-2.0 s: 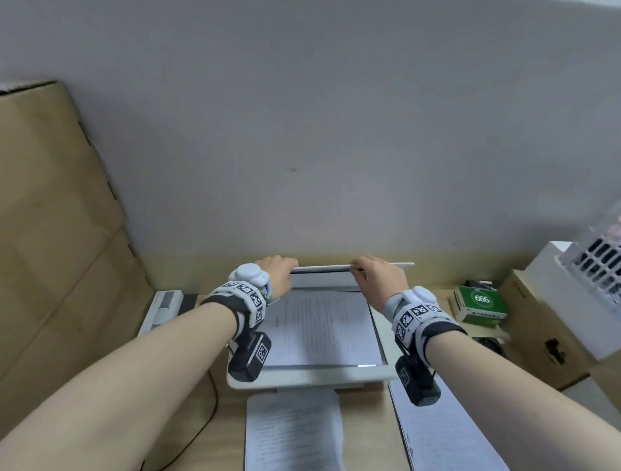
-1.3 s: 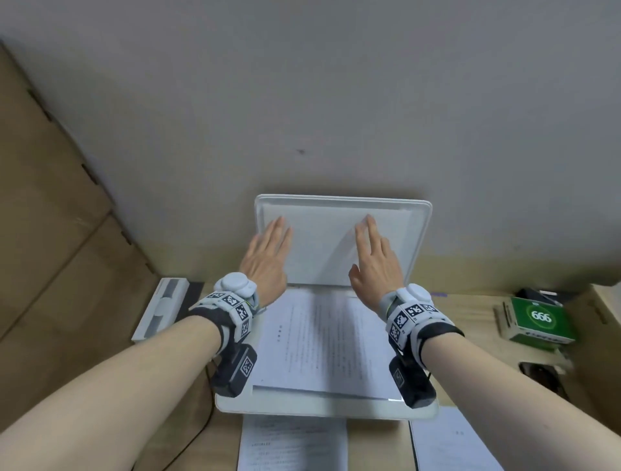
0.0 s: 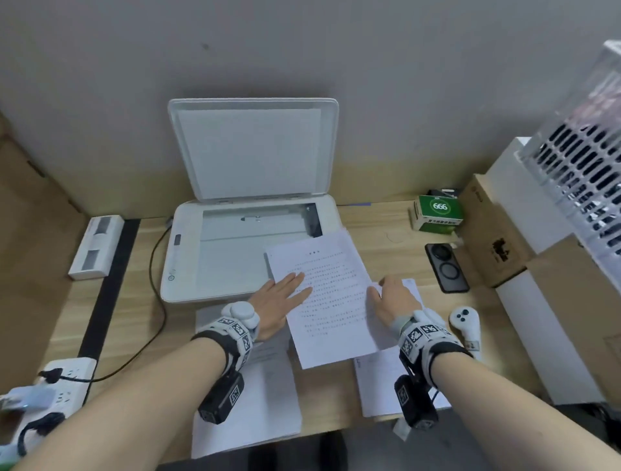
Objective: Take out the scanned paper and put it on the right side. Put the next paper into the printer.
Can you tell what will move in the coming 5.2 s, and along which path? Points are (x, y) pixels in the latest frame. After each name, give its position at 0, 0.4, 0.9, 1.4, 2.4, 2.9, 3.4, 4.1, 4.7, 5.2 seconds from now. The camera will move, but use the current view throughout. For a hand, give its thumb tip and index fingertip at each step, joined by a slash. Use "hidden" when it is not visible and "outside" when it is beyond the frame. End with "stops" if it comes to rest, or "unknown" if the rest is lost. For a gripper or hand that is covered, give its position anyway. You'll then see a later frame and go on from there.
printed text sheet with heading: (328, 297) (380, 331) (387, 344) (394, 326) stops
printed text sheet with punched holes: (252, 384) (252, 384) (252, 384) (252, 384) (238, 382) (246, 299) (247, 256) (258, 234) (260, 235) (260, 241)
left hand: (275, 308)/(310, 284) (342, 335)/(372, 317) (352, 347)/(376, 333) (270, 345)/(282, 332) (217, 346)/(234, 341) (222, 290)/(237, 269) (228, 262)/(224, 244) (241, 248)/(228, 230) (240, 248)/(229, 231) (203, 143)/(202, 107)
right hand: (374, 286)/(381, 291) (430, 328)/(431, 338) (436, 345)/(436, 343) (336, 337)/(341, 339) (280, 359)/(287, 362) (270, 266)/(260, 257) (283, 254)/(293, 234) (284, 236)/(293, 218) (283, 238)/(292, 219) (274, 170)/(275, 160)

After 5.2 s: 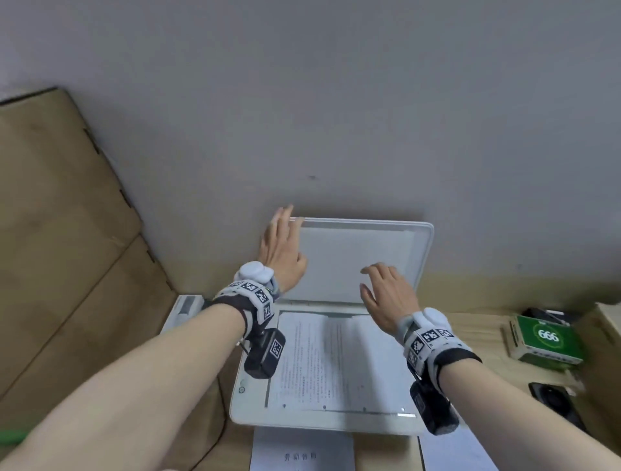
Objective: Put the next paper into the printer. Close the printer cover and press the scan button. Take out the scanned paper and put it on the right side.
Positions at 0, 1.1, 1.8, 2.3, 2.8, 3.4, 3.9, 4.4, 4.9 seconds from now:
white printer scanner lid: (349, 262) (339, 351) (345, 351) (345, 351) (345, 351) (345, 351) (337, 355) (348, 298) (349, 257)
left hand: (296, 256)/(300, 222) (312, 412)/(305, 357) (249, 356)/(237, 338) (247, 351)/(248, 359) (247, 349)/(248, 356) (281, 405)/(295, 362) (284, 394)/(291, 377) (281, 302)/(293, 295) (296, 254)/(302, 210)
right hand: (362, 286)/(363, 273) (339, 412)/(352, 376) (300, 348)/(308, 321) (299, 350)/(305, 321) (299, 349)/(306, 320) (317, 398)/(321, 364) (353, 421)/(352, 401) (365, 316)/(364, 293) (367, 257)/(366, 212)

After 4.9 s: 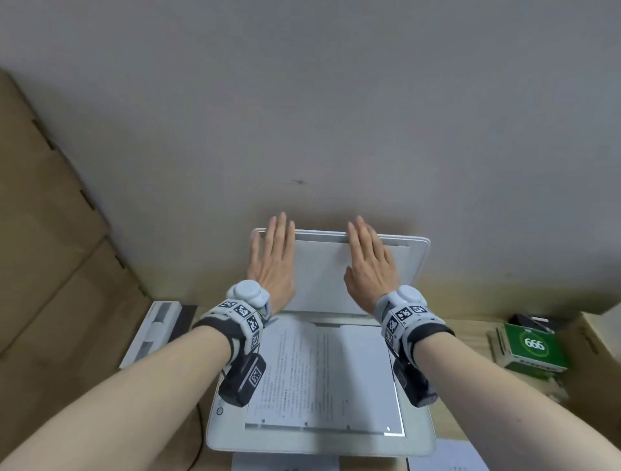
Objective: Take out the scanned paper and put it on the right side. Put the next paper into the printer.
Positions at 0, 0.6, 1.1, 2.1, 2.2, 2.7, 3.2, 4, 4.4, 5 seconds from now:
printed text sheet with punched holes: (325, 374) (325, 374) (326, 391) outside outside outside outside stops
white title page sheet: (286, 463) (286, 463) (286, 463) (286, 463) (286, 463) (286, 463) (286, 463) outside outside (307, 469)
left hand: (281, 272)/(287, 224) (277, 336)/(289, 293) (274, 461)/(295, 404) outside outside outside outside outside outside (276, 442)/(281, 406)
right hand: (355, 275)/(354, 228) (333, 360)/(331, 326) (329, 416)/(343, 398) outside outside outside outside outside outside (337, 425)/(353, 393)

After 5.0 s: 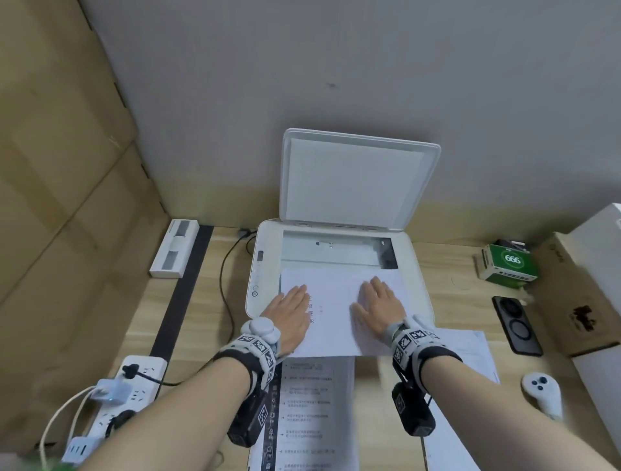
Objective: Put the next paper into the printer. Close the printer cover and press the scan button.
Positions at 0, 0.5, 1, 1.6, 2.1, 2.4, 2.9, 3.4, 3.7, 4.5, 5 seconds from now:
white printer scanner lid: (353, 182) (353, 182) (353, 182) (353, 182) (353, 182) (352, 185) (353, 208) (343, 263) (345, 272) stops
white title page sheet: (342, 313) (339, 281) (337, 271) (339, 274) (339, 280) stops
left hand: (307, 311)/(308, 290) (308, 275)/(306, 259) (318, 276)/(304, 253) (317, 279)/(304, 254) (321, 253)/(311, 237) (317, 169)/(318, 129) (321, 196)/(312, 197) (319, 308)/(311, 277) (300, 300)/(299, 275) (254, 272)/(256, 280) (254, 270)/(257, 280)
right hand: (355, 303)/(367, 283) (353, 277)/(366, 257) (352, 268)/(365, 250) (353, 269)/(365, 251) (356, 255)/(366, 249) (372, 185)/(388, 164) (370, 202)/(383, 202) (353, 298)/(365, 298) (342, 288)/(343, 286) (303, 278)/(310, 256) (304, 278)/(311, 256)

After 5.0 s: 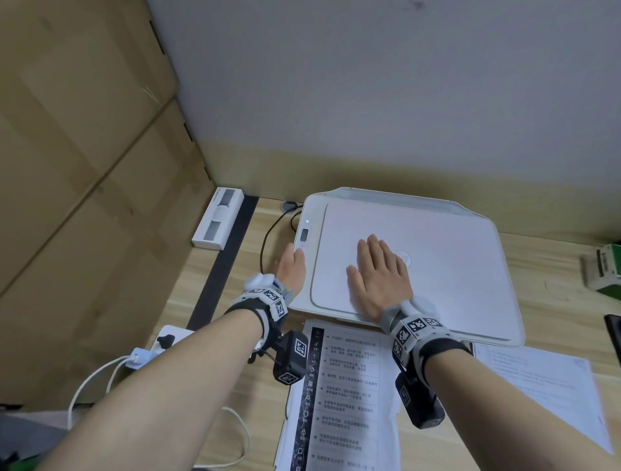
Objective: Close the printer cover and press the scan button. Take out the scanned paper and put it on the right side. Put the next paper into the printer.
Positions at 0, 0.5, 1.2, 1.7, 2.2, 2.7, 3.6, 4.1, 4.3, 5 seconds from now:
white printer scanner lid: (406, 262) (406, 262) (420, 238) (442, 172) (432, 150) stops
white title page sheet: (397, 271) (397, 271) (397, 271) (397, 271) (397, 271) (401, 294) (553, 447) (541, 444) stops
printed sheet with black stripe: (342, 400) (342, 400) (342, 400) (342, 400) (342, 400) (342, 400) (342, 400) (342, 400) (342, 400) (345, 425)
left hand: (296, 250)/(299, 262) (349, 296)/(353, 254) (367, 266)/(384, 251) (376, 162)/(411, 102) (364, 234)/(368, 196) (363, 337)/(393, 291) (505, 440)/(545, 433) (493, 439)/(517, 420) (459, 423)/(476, 396) (301, 451)/(323, 407)
right hand: (354, 266)/(364, 240) (384, 285)/(389, 265) (477, 268)/(476, 265) (481, 166)/(516, 114) (425, 233)/(427, 205) (434, 298)/(439, 296) outside outside/(620, 458) (559, 448)/(552, 443) (388, 446)/(393, 453)

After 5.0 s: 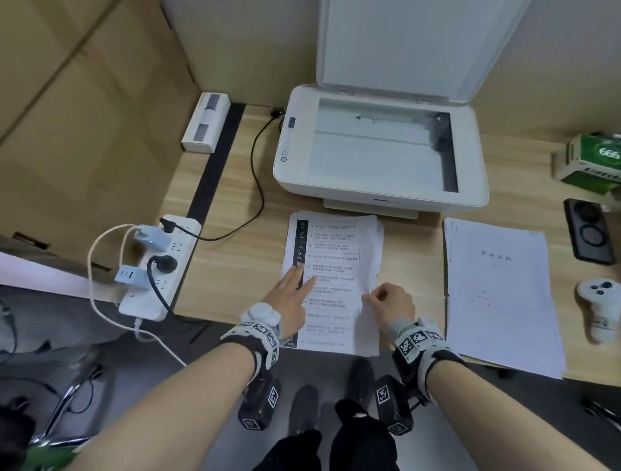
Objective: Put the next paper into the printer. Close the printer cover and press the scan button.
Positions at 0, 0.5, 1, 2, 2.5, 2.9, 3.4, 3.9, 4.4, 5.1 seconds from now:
white printer scanner lid: (412, 41) (412, 41) (412, 41) (412, 41) (412, 41) (420, 15) (416, 35) (390, 122) (390, 139) (390, 139)
printed sheet with black stripe: (332, 282) (333, 283) (383, 214) (388, 133) (389, 129) (392, 129) (392, 129) hidden hidden hidden
left hand: (295, 303)/(313, 273) (306, 275)/(315, 265) (332, 184)/(349, 172) (349, 134)/(341, 118) (348, 131)/(336, 137) outside outside/(362, 6) (353, 161)/(353, 135) (305, 132)/(298, 110) (284, 133)/(287, 144)
right hand: (368, 298)/(372, 302) (377, 284)/(382, 286) (418, 177)/(409, 171) (408, 134)/(420, 118) (406, 134)/(420, 120) (452, 3)/outside (450, 16)/(461, 18) (397, 170)/(413, 160) (358, 145)/(370, 126) (350, 138)/(361, 117)

